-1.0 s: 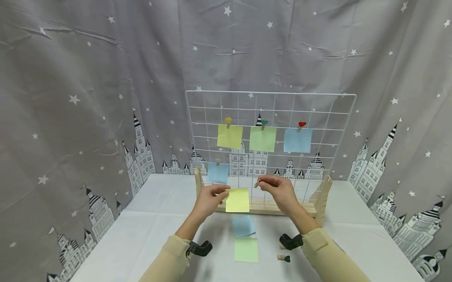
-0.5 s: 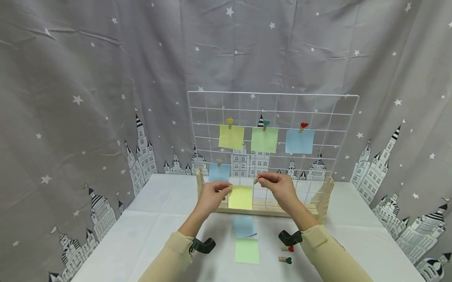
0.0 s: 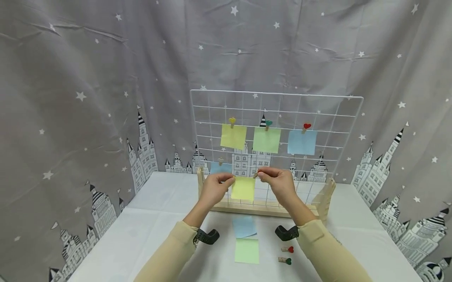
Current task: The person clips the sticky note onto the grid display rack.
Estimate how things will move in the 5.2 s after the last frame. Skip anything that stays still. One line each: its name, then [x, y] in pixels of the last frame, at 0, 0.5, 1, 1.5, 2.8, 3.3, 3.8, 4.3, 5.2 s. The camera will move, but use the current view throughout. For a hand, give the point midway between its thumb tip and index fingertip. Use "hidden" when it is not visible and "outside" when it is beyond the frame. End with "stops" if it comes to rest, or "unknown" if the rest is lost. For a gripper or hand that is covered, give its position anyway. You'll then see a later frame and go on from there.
yellow sticky note: [243, 189] [245, 183] [247, 179] stops
wooden clip with red heart: [256, 175] [253, 172] [252, 168] [251, 166] stops
left hand: [226, 178] [228, 172] [229, 168] [230, 168] [230, 167] [230, 167] [229, 167] [227, 174] [225, 187]
right hand: [250, 171] [247, 168] [246, 164] [244, 163] [238, 163] [240, 162] [247, 165] [253, 174] [261, 192]

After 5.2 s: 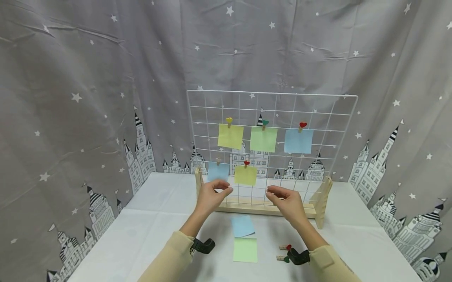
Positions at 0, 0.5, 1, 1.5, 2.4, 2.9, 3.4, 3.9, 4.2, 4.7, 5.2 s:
blue sticky note: [244, 226] [244, 226] [244, 226] [244, 226] [244, 226] [244, 226] [244, 226] [244, 225] [244, 224] [243, 222] [246, 217]
wooden clip with red heart: [285, 248] [285, 248] [285, 248] [285, 248] [285, 248] [284, 246] [284, 246] [286, 244] [288, 240] [288, 231] [289, 223]
left hand: [223, 187] [220, 197] [221, 204] [223, 208] [224, 215] [225, 217] [225, 219] [224, 218] [223, 217] [223, 213] [227, 207]
right hand: [258, 191] [265, 204] [268, 213] [273, 221] [278, 239] [279, 243] [280, 245] [281, 245] [281, 241] [281, 231] [280, 218]

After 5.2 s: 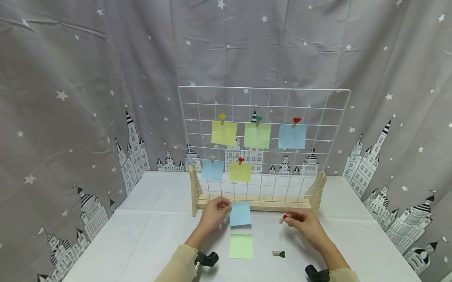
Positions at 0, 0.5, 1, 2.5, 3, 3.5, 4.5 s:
blue sticky note: [241, 214] [246, 211] [252, 205] [266, 186] [267, 180] [267, 177] [267, 175]
wooden clip with red heart: [283, 219] [282, 205] [279, 196] [279, 171] [274, 166] stops
left hand: [223, 205] [230, 200] [236, 193] [248, 175] [249, 171] [249, 169] [250, 167]
right hand: [275, 215] [275, 203] [272, 194] [273, 168] [269, 163] [267, 162] [264, 162]

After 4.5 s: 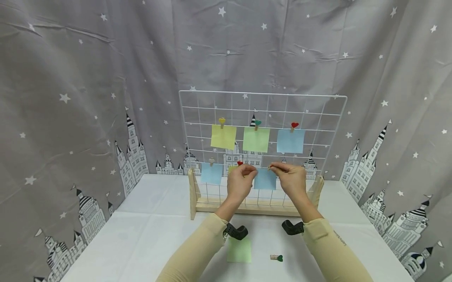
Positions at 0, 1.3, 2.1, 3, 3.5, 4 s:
left hand: [248, 170] [248, 171] [248, 177] [239, 190] [234, 196] [230, 203]
right hand: [262, 165] [264, 162] [268, 172] [267, 185] [269, 191] [269, 198]

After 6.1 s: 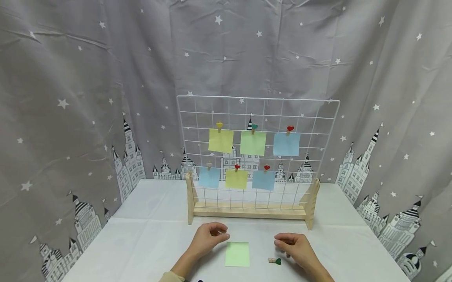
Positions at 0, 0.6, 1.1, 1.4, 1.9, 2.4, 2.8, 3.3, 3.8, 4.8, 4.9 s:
green sticky note: [238, 254] [238, 254] [238, 254] [237, 255] [236, 250] [239, 247] [243, 240] [250, 233] [255, 224] [270, 211] [272, 210]
wooden clip with green heart: [275, 261] [275, 261] [274, 260] [274, 260] [274, 257] [276, 253] [279, 248] [280, 235] [284, 221] [291, 197] [292, 196]
left hand: [220, 232] [222, 238] [220, 242] [220, 243] [220, 237] [223, 233] [228, 227] [234, 219] [239, 211] [254, 198] [255, 197]
right hand: [266, 238] [264, 251] [268, 258] [269, 260] [269, 256] [268, 250] [269, 244] [271, 232] [276, 215] [284, 194] [285, 193]

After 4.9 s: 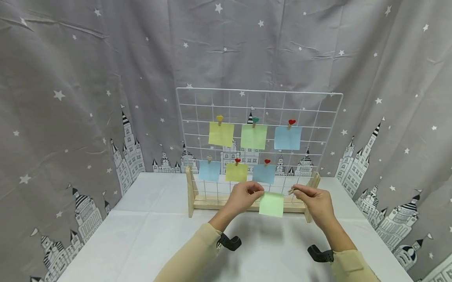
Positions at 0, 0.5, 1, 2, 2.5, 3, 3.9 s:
green sticky note: [272, 204] [280, 199] [286, 193] [292, 180] [294, 178] stops
wooden clip with green heart: [292, 190] [294, 187] [295, 181] [296, 168] stops
left hand: [255, 192] [263, 187] [269, 182] [275, 169] stops
right hand: [285, 188] [288, 183] [288, 179] [291, 165] [290, 163] stops

